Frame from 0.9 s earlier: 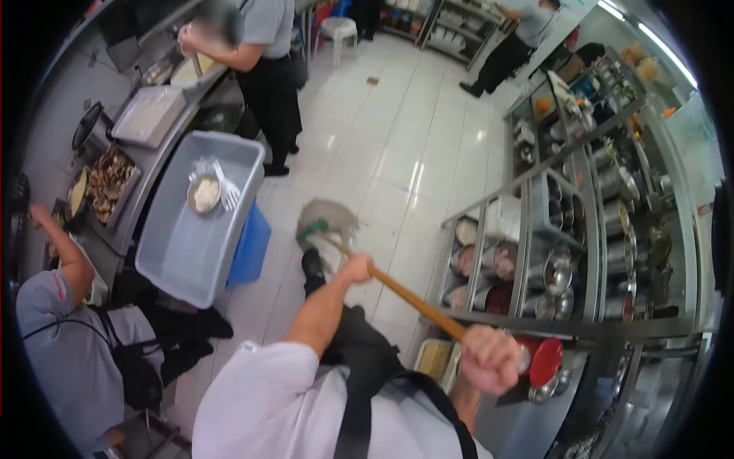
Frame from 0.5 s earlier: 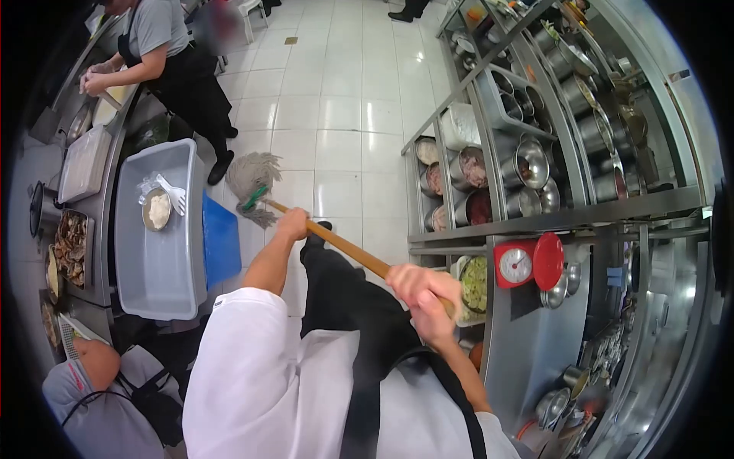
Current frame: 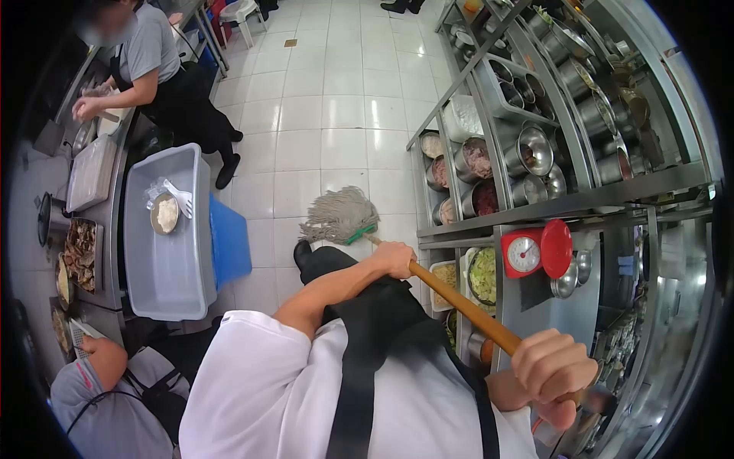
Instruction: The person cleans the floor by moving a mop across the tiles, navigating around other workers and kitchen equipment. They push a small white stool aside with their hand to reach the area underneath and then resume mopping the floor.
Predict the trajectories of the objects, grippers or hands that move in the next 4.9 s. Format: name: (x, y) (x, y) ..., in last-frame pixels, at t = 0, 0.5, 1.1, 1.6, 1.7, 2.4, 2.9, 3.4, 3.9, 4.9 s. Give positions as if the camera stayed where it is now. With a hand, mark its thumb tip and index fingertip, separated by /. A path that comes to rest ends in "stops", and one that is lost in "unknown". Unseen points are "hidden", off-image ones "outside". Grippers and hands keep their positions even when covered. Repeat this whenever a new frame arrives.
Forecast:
string mop with wooden handle: (376, 241) (391, 151) (402, 68) (416, 148) (429, 177) (472, 263) (464, 205) (372, 223) (235, 220) (435, 397)
left hand: (406, 269)/(406, 265) (397, 191)/(401, 173) (372, 197)/(367, 192) (421, 201)/(426, 190) (431, 221)/(437, 209) (458, 295)/(458, 292) (452, 246)/(451, 242) (427, 280)/(423, 278) (307, 219)/(306, 215) (447, 406)/(448, 398)
right hand: (565, 417)/(545, 391) (470, 252)/(462, 270) (454, 123)/(447, 133) (442, 229)/(443, 238) (468, 271)/(468, 279) (568, 408)/(552, 407) (543, 331)/(530, 346) (599, 282)/(581, 306) (357, 186)/(388, 212) outside

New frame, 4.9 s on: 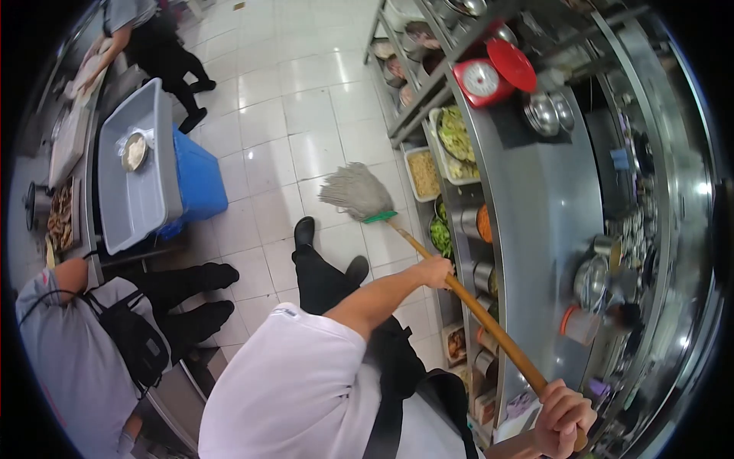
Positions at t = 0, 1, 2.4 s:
string mop with wooden handle: (413, 242) (302, 206) (323, 305)
left hand: (446, 288)/(446, 278) (348, 241)/(355, 230) (394, 287)/(392, 277)
right hand: (568, 427)/(559, 430) (341, 399)/(348, 402) outside/(442, 452)

